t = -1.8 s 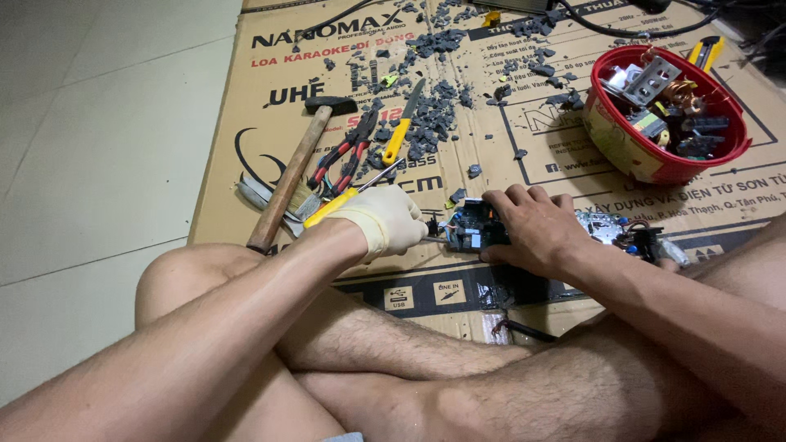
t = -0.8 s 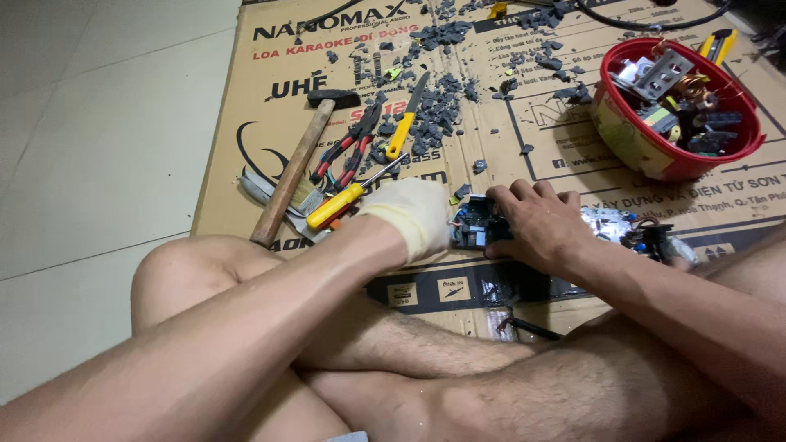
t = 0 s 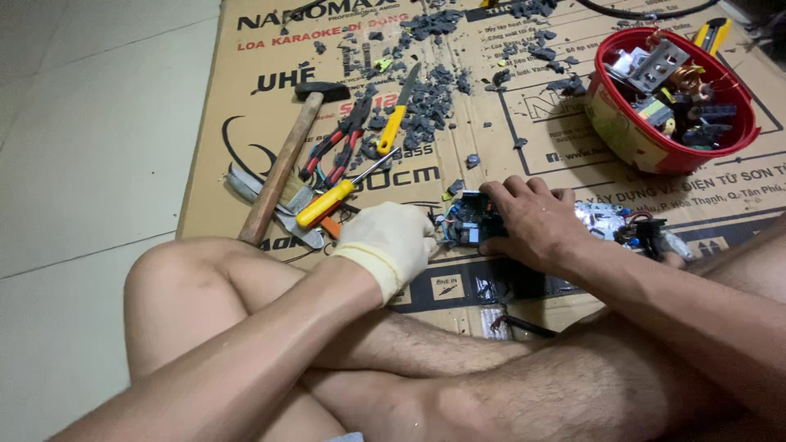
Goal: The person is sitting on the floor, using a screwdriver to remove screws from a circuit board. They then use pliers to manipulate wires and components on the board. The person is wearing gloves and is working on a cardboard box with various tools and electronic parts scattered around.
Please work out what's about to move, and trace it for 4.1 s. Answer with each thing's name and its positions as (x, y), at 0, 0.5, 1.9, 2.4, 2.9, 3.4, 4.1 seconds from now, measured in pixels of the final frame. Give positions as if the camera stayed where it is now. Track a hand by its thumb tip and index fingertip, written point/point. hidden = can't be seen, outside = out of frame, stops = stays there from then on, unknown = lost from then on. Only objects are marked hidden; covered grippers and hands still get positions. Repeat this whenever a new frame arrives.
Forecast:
left hand: (430, 242)/(427, 247) (419, 263)/(424, 268) (416, 245)/(417, 256) (422, 220)/(418, 224) (420, 224)/(413, 225) (421, 241)/(409, 240) (423, 224)/(420, 223)
right hand: (487, 251)/(485, 192) (485, 250)/(483, 189) (464, 247)/(484, 191) (462, 261)/(475, 204) stops

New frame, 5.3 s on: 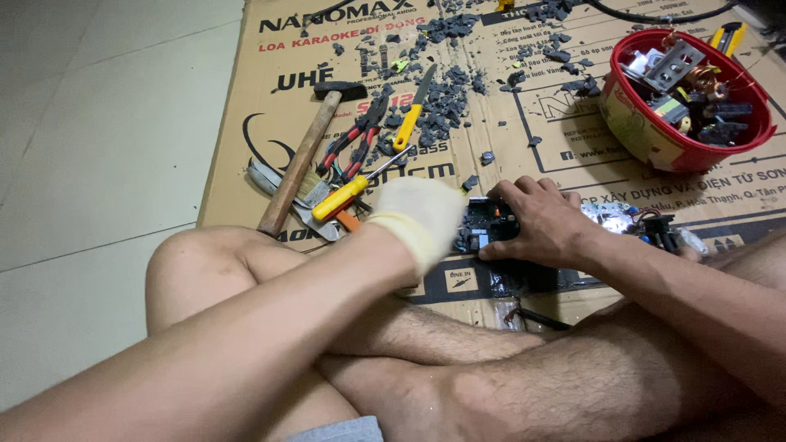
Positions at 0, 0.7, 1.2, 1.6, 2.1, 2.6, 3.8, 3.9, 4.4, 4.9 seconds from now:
metal-shafted screwdriver: hidden (446, 259) (449, 229) (451, 225) (453, 220) (454, 216) (440, 238) (445, 237) stops
left hand: (446, 221)/(449, 220) (433, 259)/(439, 254) (439, 237)/(435, 231) (449, 210)/(446, 208) (458, 201)/(458, 206) (444, 227)/(439, 220) (430, 231)/(430, 233) (434, 237)/(435, 236) (507, 238)/(491, 205) (440, 243)/(445, 244)

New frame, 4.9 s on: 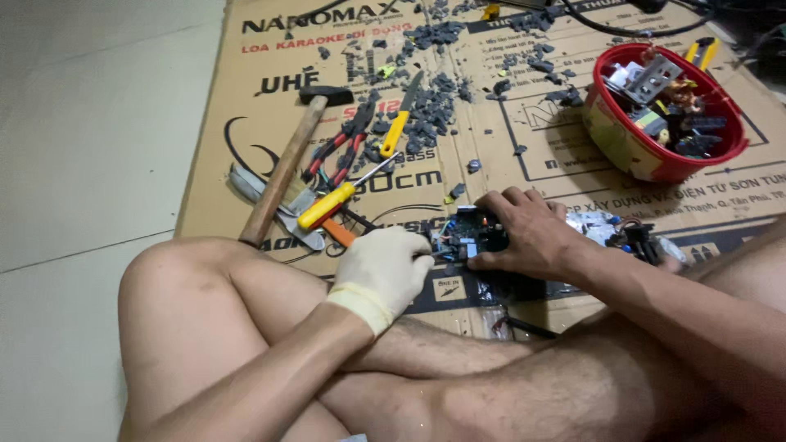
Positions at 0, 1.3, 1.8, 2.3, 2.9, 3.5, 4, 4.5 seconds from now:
metal-shafted screwdriver: (436, 253) (442, 233) hidden hidden hidden hidden hidden hidden
left hand: (428, 255)/(433, 255) (429, 235)/(432, 255) (446, 228)/(437, 236) (444, 235)/(438, 230) (442, 239)/(432, 238) (464, 232)/(465, 230) (481, 264)/(485, 266) (423, 270)/(429, 277)
right hand: (470, 265)/(478, 208) (481, 265)/(479, 210) (481, 268)/(480, 210) (482, 267)/(483, 214) (482, 265)/(484, 216) (486, 263)/(483, 214) (487, 242)/(480, 212) (480, 245)/(481, 207)

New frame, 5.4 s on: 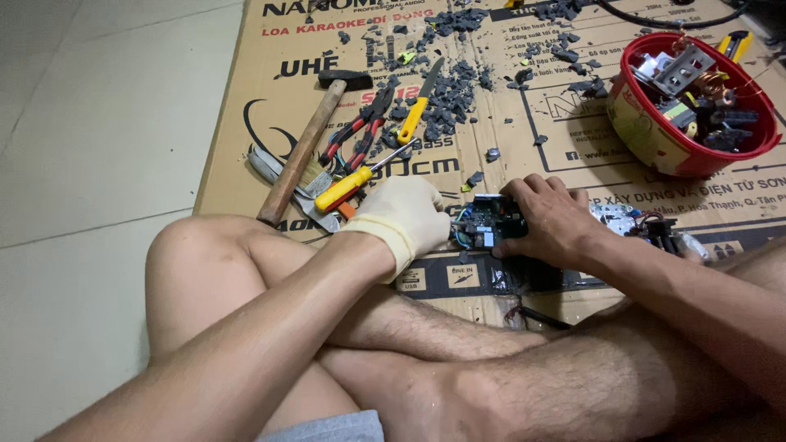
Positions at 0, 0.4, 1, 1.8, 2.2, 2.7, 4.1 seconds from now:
left hand: (442, 213)/(444, 225) (466, 206)/(457, 211) (438, 216)/(439, 235) (474, 245)/(478, 251) (436, 225)/(441, 231) (444, 205)/(439, 213) (444, 225)/(448, 233)

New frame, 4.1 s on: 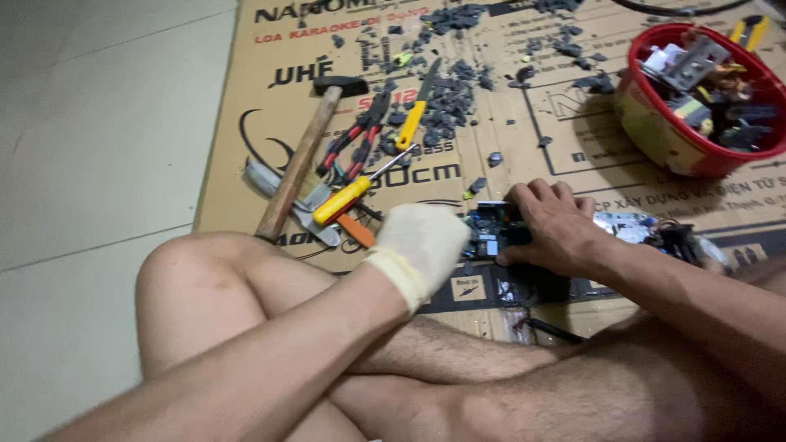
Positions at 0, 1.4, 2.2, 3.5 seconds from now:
left hand: (445, 235)/(449, 243) (456, 203)/(435, 202) (448, 225)/(447, 219) (486, 198)/(478, 178)

